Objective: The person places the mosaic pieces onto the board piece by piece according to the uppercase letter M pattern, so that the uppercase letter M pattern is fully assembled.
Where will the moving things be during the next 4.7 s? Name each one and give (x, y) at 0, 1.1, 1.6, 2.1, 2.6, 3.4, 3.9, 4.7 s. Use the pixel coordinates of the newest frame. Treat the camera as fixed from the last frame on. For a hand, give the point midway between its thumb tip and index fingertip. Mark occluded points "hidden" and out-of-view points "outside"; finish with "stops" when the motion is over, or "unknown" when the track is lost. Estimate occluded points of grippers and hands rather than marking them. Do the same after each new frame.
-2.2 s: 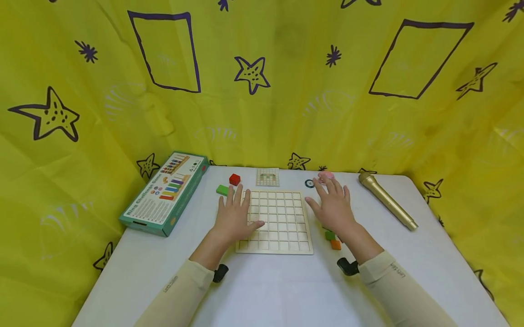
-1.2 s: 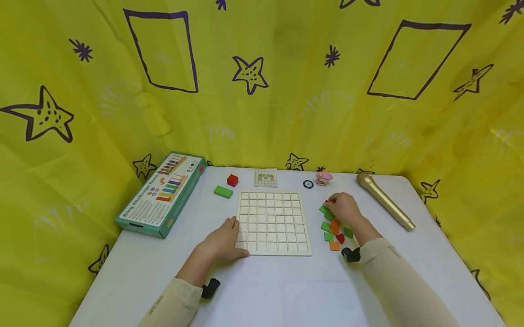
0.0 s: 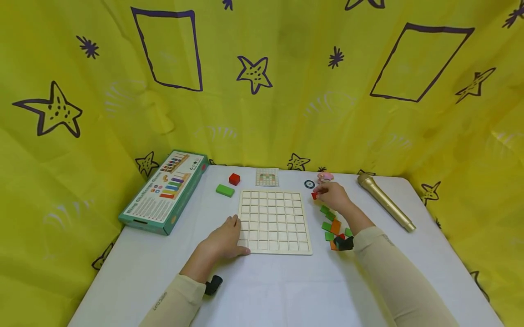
red quarter-circle mosaic piece: (314, 195) (266, 200) (257, 207) stops
right hand: (320, 195) (270, 198) (260, 205) (259, 207) (257, 208) (258, 207) (275, 204) (314, 208)

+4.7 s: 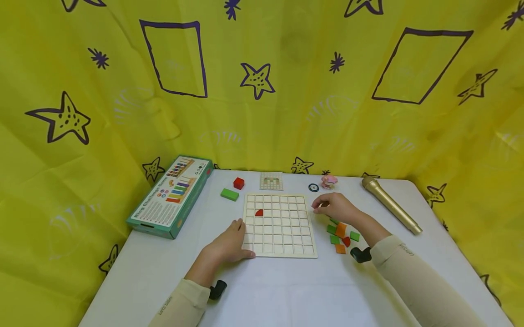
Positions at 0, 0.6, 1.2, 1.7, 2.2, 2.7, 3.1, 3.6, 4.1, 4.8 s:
green square mosaic piece: (355, 236) (355, 236) (355, 236) (355, 236) (355, 235) (353, 232) (345, 221) (329, 213) (316, 210) (299, 207)
right hand: (318, 210) (342, 217) (358, 228) (357, 237) (358, 236) (357, 231) (349, 222) (335, 213) (321, 209) (304, 205)

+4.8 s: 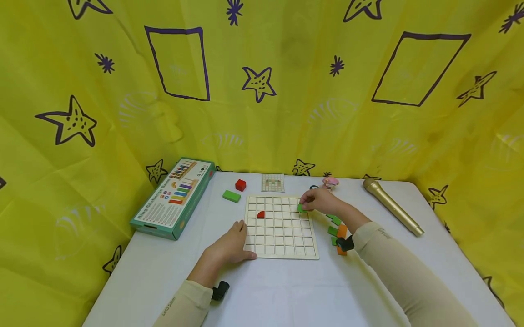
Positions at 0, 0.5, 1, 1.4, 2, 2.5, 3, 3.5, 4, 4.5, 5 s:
green square mosaic piece: (300, 208) (289, 209) (280, 209) (274, 211) (269, 213) stops
right hand: (305, 207) (293, 207) (285, 208) (278, 210) (273, 212) (273, 214) (273, 214) (277, 210) (292, 208) (303, 210) (316, 218)

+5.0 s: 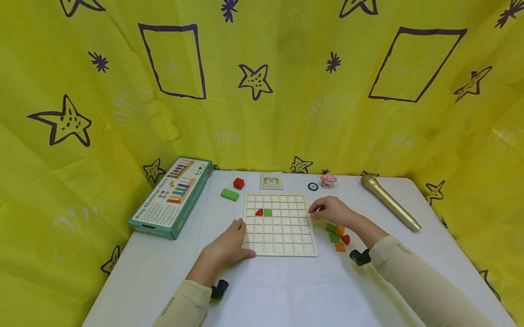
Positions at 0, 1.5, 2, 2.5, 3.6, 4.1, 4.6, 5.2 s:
orange square mosaic piece: (340, 247) (339, 247) (340, 247) (339, 247) (313, 213) (302, 208) (292, 208) (281, 210)
right hand: (314, 216) (342, 248) (343, 250) (344, 249) (318, 212) (306, 208) (296, 207) (285, 208)

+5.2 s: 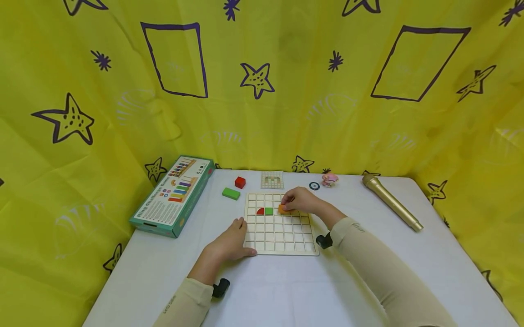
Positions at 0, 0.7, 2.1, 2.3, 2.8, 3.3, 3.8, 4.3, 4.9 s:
right hand: (286, 208) (282, 209) (283, 210) (287, 210) (303, 213) (314, 218) (322, 227) (332, 233) (339, 239)

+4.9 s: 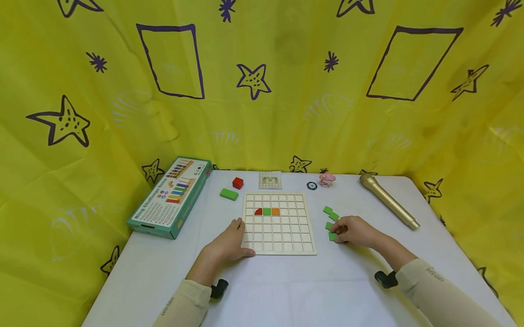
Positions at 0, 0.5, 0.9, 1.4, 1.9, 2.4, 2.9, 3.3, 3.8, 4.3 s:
green square mosaic piece: (333, 236) (333, 237) (333, 237) (330, 238) (321, 227) (311, 217) (303, 213) (297, 211) (291, 211) (285, 211)
right hand: (336, 238) (337, 238) (336, 238) (334, 238) (326, 225) (315, 216) (307, 212) (301, 210) (294, 209) (289, 210)

